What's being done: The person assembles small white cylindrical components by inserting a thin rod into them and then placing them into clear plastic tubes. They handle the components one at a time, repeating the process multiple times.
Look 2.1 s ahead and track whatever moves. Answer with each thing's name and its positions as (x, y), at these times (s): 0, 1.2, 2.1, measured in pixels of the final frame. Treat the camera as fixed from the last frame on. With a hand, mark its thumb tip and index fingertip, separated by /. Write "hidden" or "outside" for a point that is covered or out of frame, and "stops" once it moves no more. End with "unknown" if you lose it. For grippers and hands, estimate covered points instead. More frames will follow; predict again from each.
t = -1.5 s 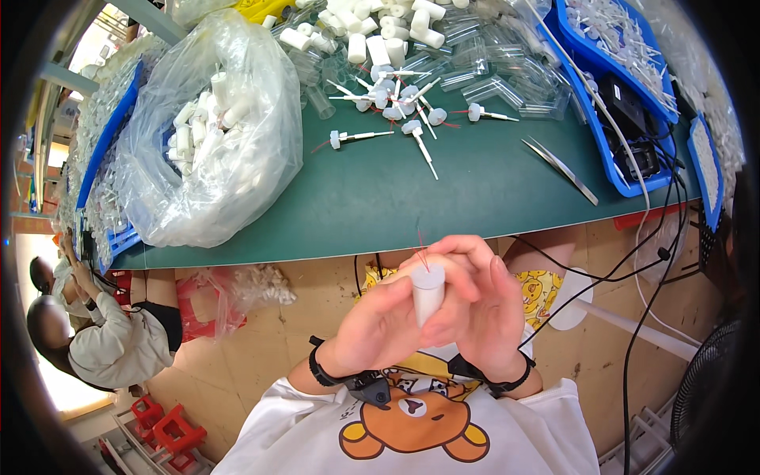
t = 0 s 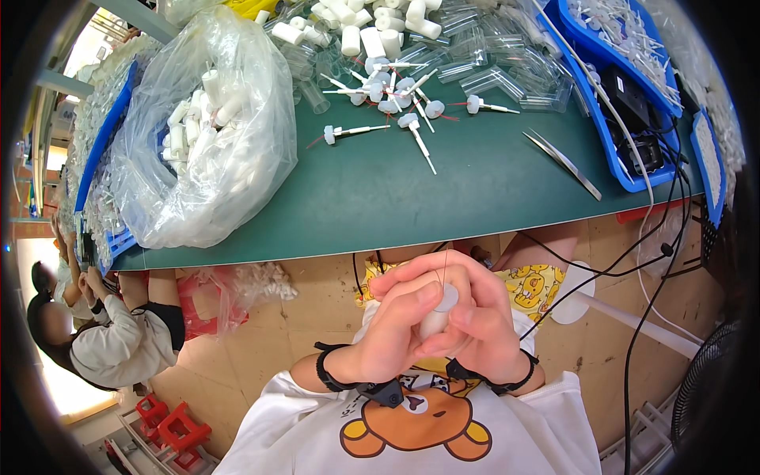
white cylinder with gray cap and red wires: (439, 309) (423, 288) (421, 309)
left hand: (431, 282)/(456, 319) (428, 264)/(428, 302) (464, 255)/(475, 259)
right hand: (447, 312)/(403, 267) (488, 263)/(426, 233) (412, 303)/(399, 276)

